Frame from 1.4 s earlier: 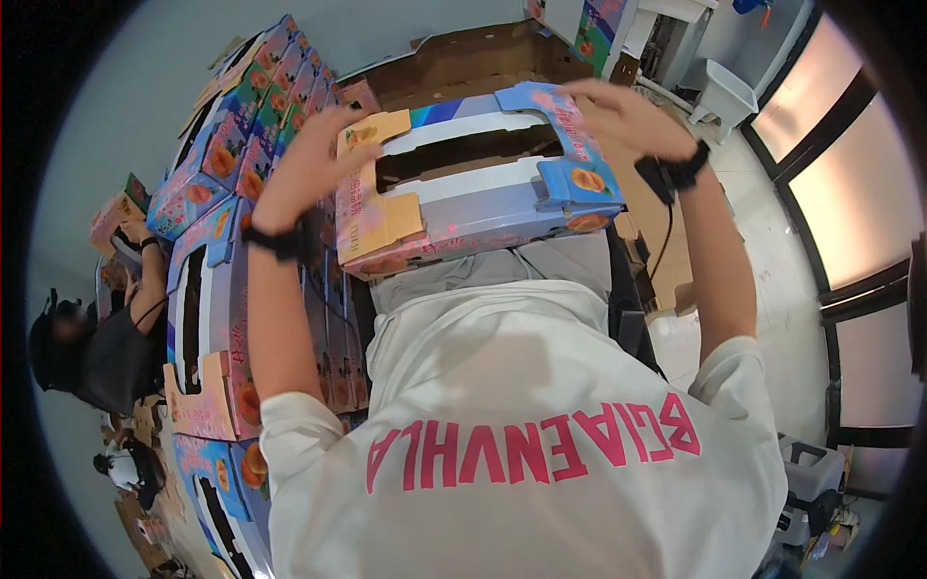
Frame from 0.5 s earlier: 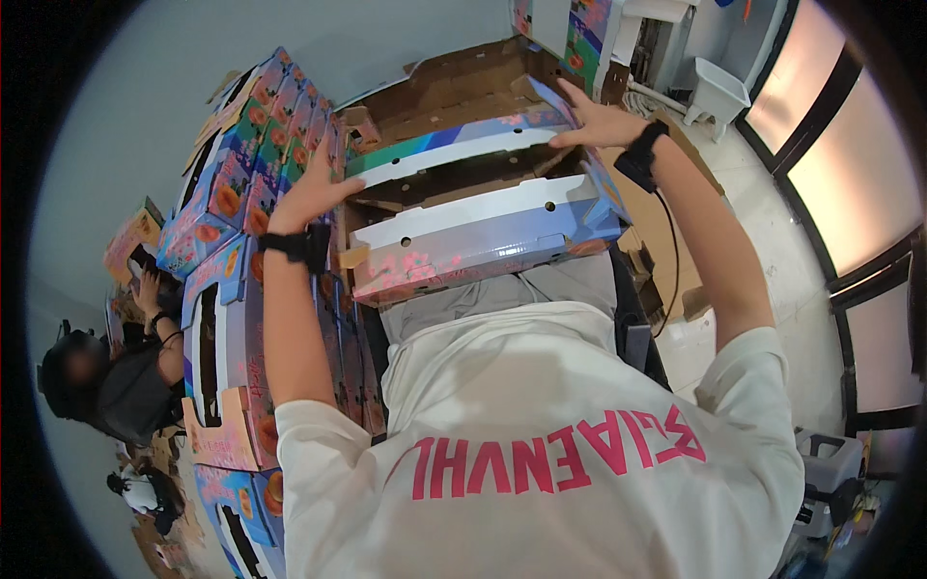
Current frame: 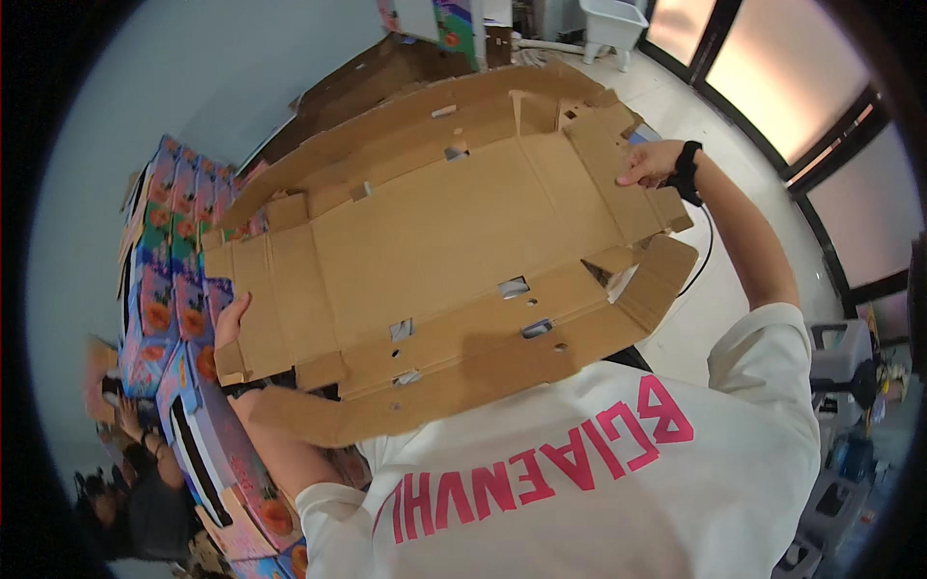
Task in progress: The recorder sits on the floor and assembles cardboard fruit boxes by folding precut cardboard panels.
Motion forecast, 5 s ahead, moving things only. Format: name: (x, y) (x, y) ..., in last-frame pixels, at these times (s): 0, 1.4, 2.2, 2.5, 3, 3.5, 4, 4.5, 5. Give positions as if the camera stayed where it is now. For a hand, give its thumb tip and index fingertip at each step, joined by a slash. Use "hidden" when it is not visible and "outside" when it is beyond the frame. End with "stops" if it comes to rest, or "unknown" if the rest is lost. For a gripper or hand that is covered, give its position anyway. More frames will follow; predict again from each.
peach-print cardboard fruit box: (442, 246) (533, 154) (563, 166) (565, 165) (561, 166) (566, 171) (573, 181) (576, 189) (563, 173)
flattened printed cardboard box: (435, 25) (435, 25) (435, 25) (435, 25) (435, 25) (435, 25) (422, 130) (436, 114) (370, 57)
left hand: (247, 298)/(262, 298) (286, 216)/(299, 204) (278, 227)/(291, 213) (278, 226)/(291, 212) (280, 226)/(292, 215) (321, 192)/(328, 190) (399, 160)/(391, 159) (398, 164)/(401, 165) (304, 79)/(314, 78)
right hand: (615, 180)/(634, 185) (624, 191)/(630, 201) (644, 225)/(651, 235) (646, 228)/(655, 239) (641, 230)/(664, 241) (629, 242)/(645, 247) (635, 247)/(644, 246) (640, 251)/(646, 252) (631, 243)/(645, 243)

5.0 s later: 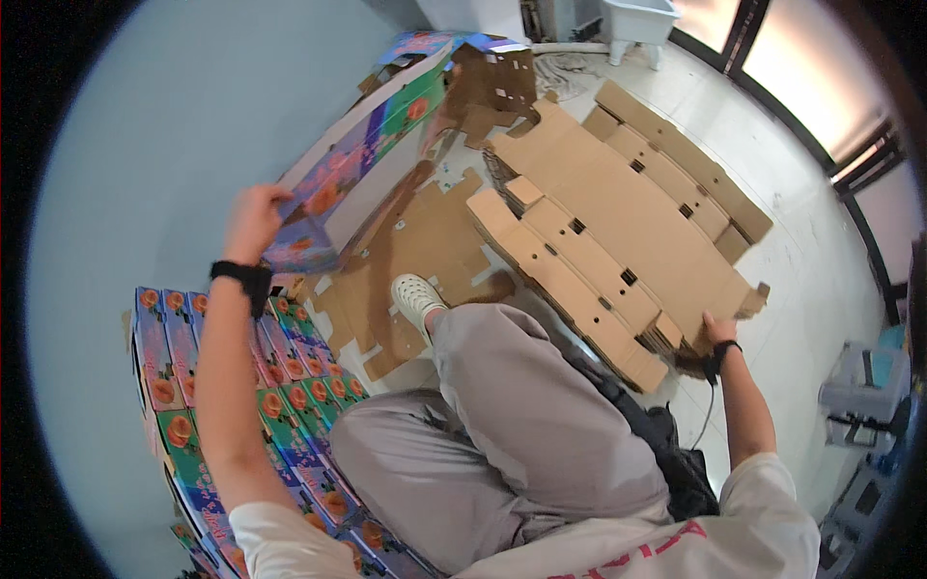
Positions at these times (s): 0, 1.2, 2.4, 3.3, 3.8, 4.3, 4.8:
peach-print cardboard fruit box: (620, 220) (788, 386) (788, 386) hidden hidden hidden hidden
flattened printed cardboard box: (362, 159) (697, 424) (683, 226) (638, 231) (657, 265) (682, 310) (682, 310)
left hand: (276, 203)/(289, 195) (851, 136)/(843, 103) (412, 428)/(428, 424) (407, 407)/(425, 406) (383, 410)/(403, 404) (343, 522)/(349, 506) outside
right hand: (707, 314)/(720, 308) (663, 359)/(784, 244) (732, 305)/(737, 294) (726, 283)/(723, 279) (718, 316)/(723, 303) (701, 340)/(699, 312) (729, 312)/(737, 296)

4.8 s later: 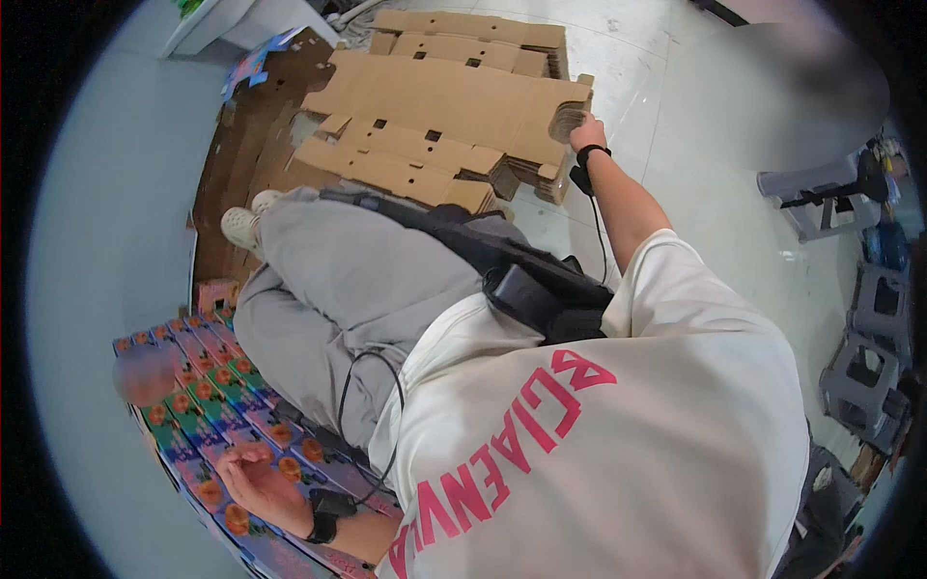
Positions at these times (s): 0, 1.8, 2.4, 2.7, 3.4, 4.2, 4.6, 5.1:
peach-print cardboard fruit box: hidden outside outside outside (263, 400) (275, 373) (277, 378) (284, 351)
left hand: (230, 465)/(241, 455) (250, 521)/(245, 514) (308, 558)/outside outside (339, 357)/(276, 341) (314, 382)/(275, 368) (304, 386)/(269, 376) (239, 400)/(212, 383)
right hand: (579, 129)/(583, 114) (557, 115)/(549, 101) (445, 52)/(391, 51) (452, 215)/(399, 179) (342, 283)/(287, 257) (357, 275)/(314, 247) (343, 268)/(306, 246) (262, 216)/(233, 192)

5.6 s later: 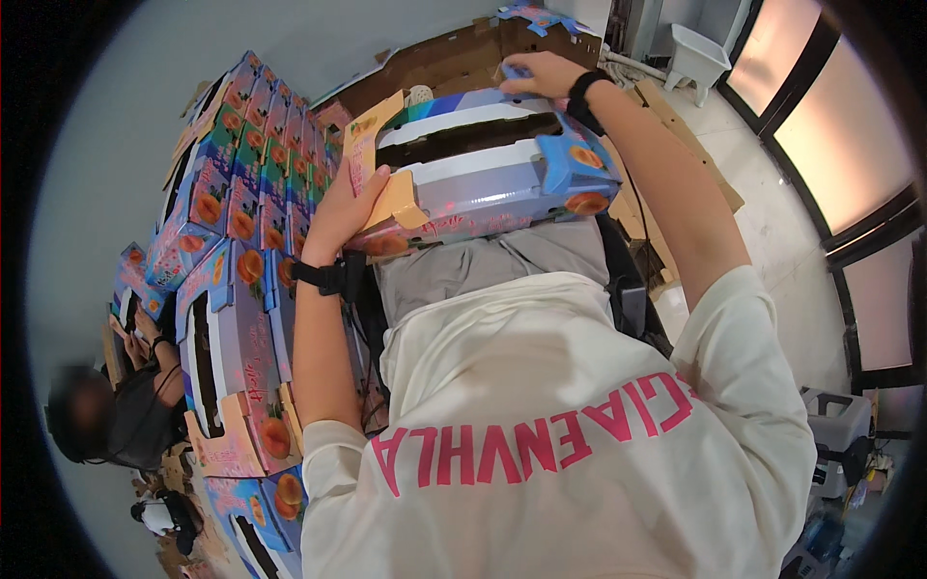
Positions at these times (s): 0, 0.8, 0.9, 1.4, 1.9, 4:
peach-print cardboard fruit box: (478, 162) (511, 179) (512, 182) (571, 125) (635, 161) (679, 164)
peach-print cardboard fruit box: (232, 362) (232, 362) (232, 362) (232, 362) (232, 362) (191, 371)
left hand: (384, 171)/(360, 156) (311, 223)/(324, 218) (317, 219)/(326, 219) (314, 171)/(355, 145) (365, 203)/(377, 193) (197, 411)/(159, 418)
right hand: (502, 92)/(502, 67) (680, 220)/(685, 220) (664, 227)/(665, 228) (700, 191)/(687, 186) (679, 240)/(679, 243) (639, 197)/(637, 193)

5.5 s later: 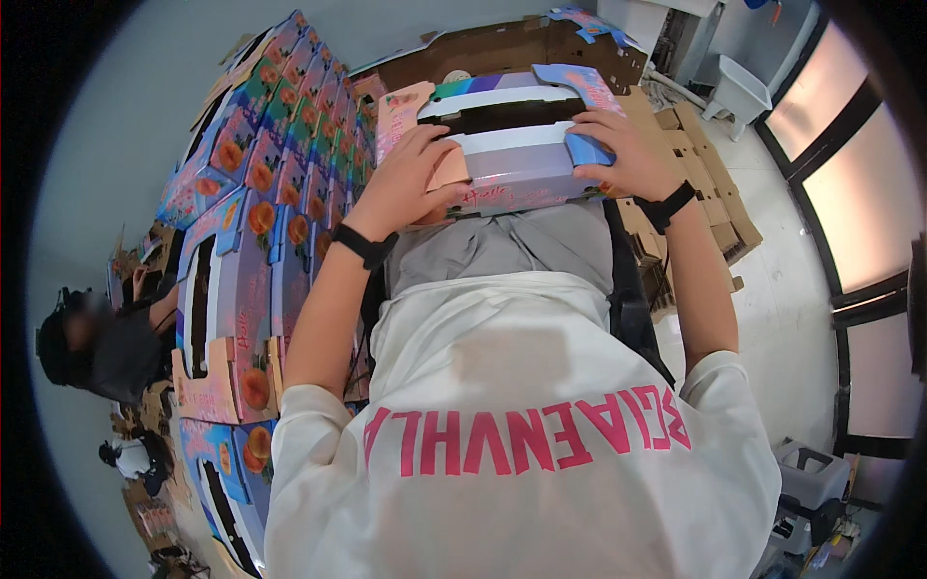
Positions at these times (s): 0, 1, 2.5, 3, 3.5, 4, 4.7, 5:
peach-print cardboard fruit box: (500, 142) (509, 142) (522, 150) (543, 168) (693, 174) (671, 178) (682, 183) (690, 182)
left hand: (459, 189)/(453, 143) (449, 190)/(443, 146) (342, 179)/(355, 177) (333, 159)/(357, 151) (393, 160)/(408, 153) (394, 174)/(404, 172) (389, 179)/(398, 177) (379, 182)/(389, 180)
right hand: (577, 173)/(573, 126) (600, 154)/(599, 122) (686, 207)/(686, 207) (688, 210)/(680, 204) (725, 258)/(728, 261) (702, 270)/(701, 274) (683, 275)/(696, 282) (678, 281)/(697, 280)

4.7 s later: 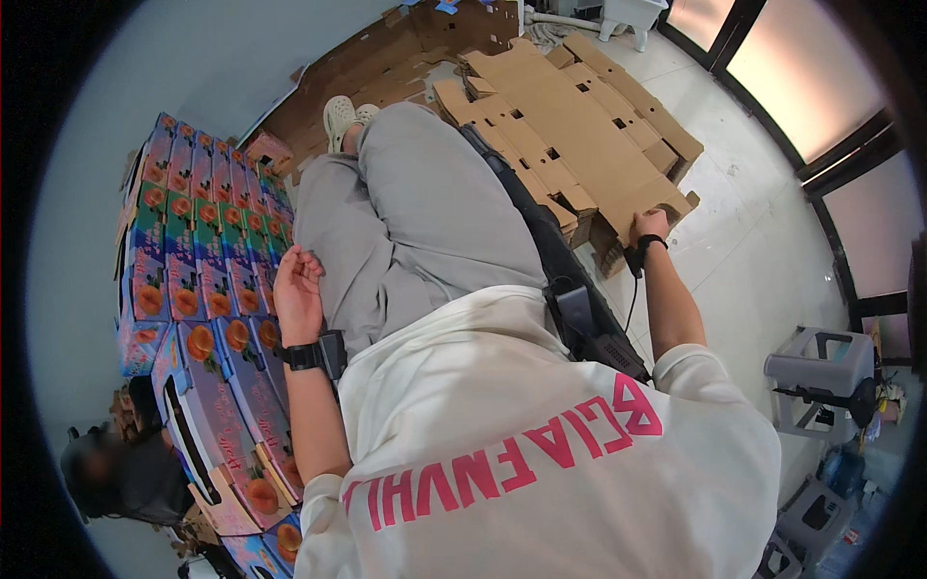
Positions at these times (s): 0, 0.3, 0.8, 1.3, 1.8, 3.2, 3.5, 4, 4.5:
peach-print cardboard fruit box: (579, 138) (583, 141) (532, 157) stops
peach-print cardboard fruit box: (214, 427) (214, 427) (214, 427) (213, 434) (158, 446) (362, 187) (365, 185) (380, 184) (408, 184)
left hand: (291, 255)/(299, 248) (282, 263)/(291, 256) (238, 322)/(245, 311) (241, 452)/(209, 466) (206, 470)/(159, 484) (290, 248)/(268, 216) (236, 277)/(227, 266) (252, 300)/(265, 285) (258, 297)/(258, 278)
right hand: (633, 211)/(650, 213) (629, 220)/(649, 212) (620, 236)/(635, 221) (615, 183)/(624, 176) (613, 179)/(620, 168) (444, 150)/(426, 110) (534, 75)/(533, 52) (597, 139)/(586, 143) (591, 130)/(590, 131)

